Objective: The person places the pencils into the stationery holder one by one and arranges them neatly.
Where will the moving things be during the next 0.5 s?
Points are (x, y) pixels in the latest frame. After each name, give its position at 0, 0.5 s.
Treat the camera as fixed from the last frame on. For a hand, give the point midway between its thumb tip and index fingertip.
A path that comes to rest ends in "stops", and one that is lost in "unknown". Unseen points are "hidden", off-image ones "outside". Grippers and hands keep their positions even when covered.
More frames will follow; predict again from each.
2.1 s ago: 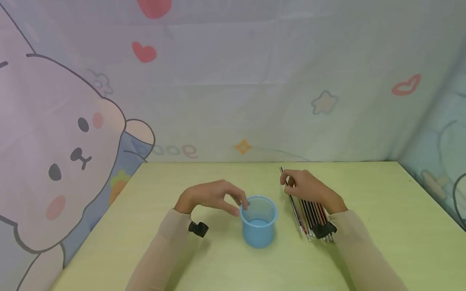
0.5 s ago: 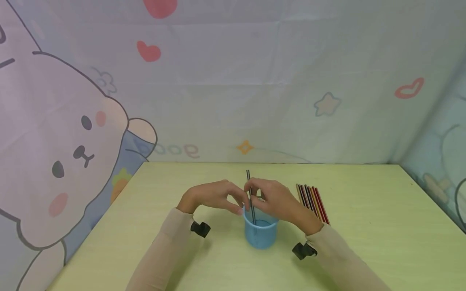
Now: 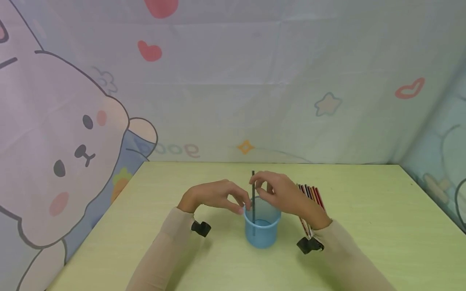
gray-black striped pencil: (253, 204) (268, 206)
right hand: (252, 185) (274, 169)

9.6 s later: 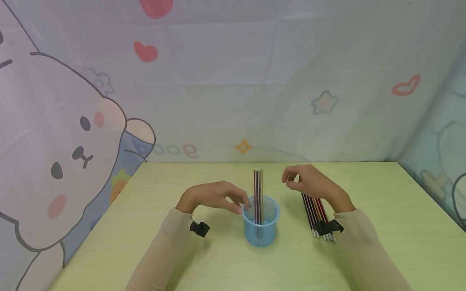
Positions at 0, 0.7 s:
right hand: (281, 181) (295, 193)

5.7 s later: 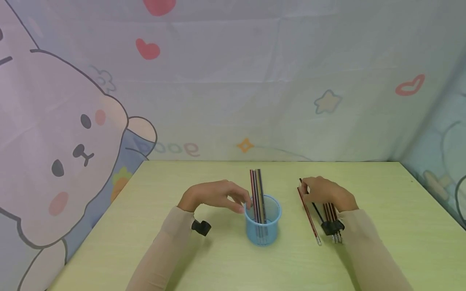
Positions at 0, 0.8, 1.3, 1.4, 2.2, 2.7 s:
navy-black striped pencil: (315, 207) (279, 172) (264, 191) (263, 198) (264, 201) (264, 201)
right hand: (299, 193) (273, 166) (257, 183) (256, 190) (267, 170) (284, 192)

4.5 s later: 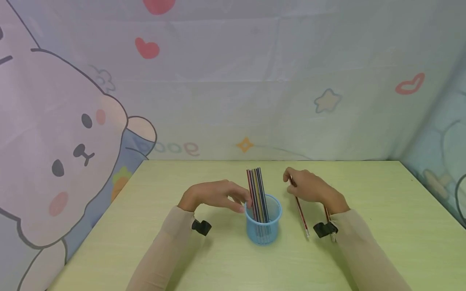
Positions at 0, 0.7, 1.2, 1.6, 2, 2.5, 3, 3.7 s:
red striped pencil: (299, 208) (285, 168) (268, 193) (265, 200) stops
right hand: (282, 182) (282, 154) (261, 172) (256, 183) (258, 181) (281, 172) (305, 181) (310, 191)

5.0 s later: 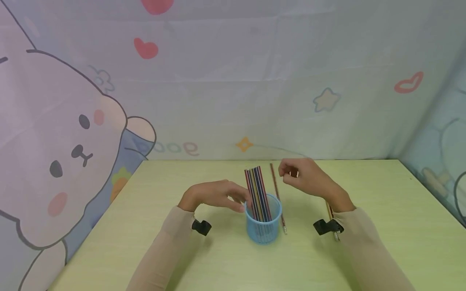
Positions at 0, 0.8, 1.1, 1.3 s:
right hand: (279, 176) (262, 191) unknown

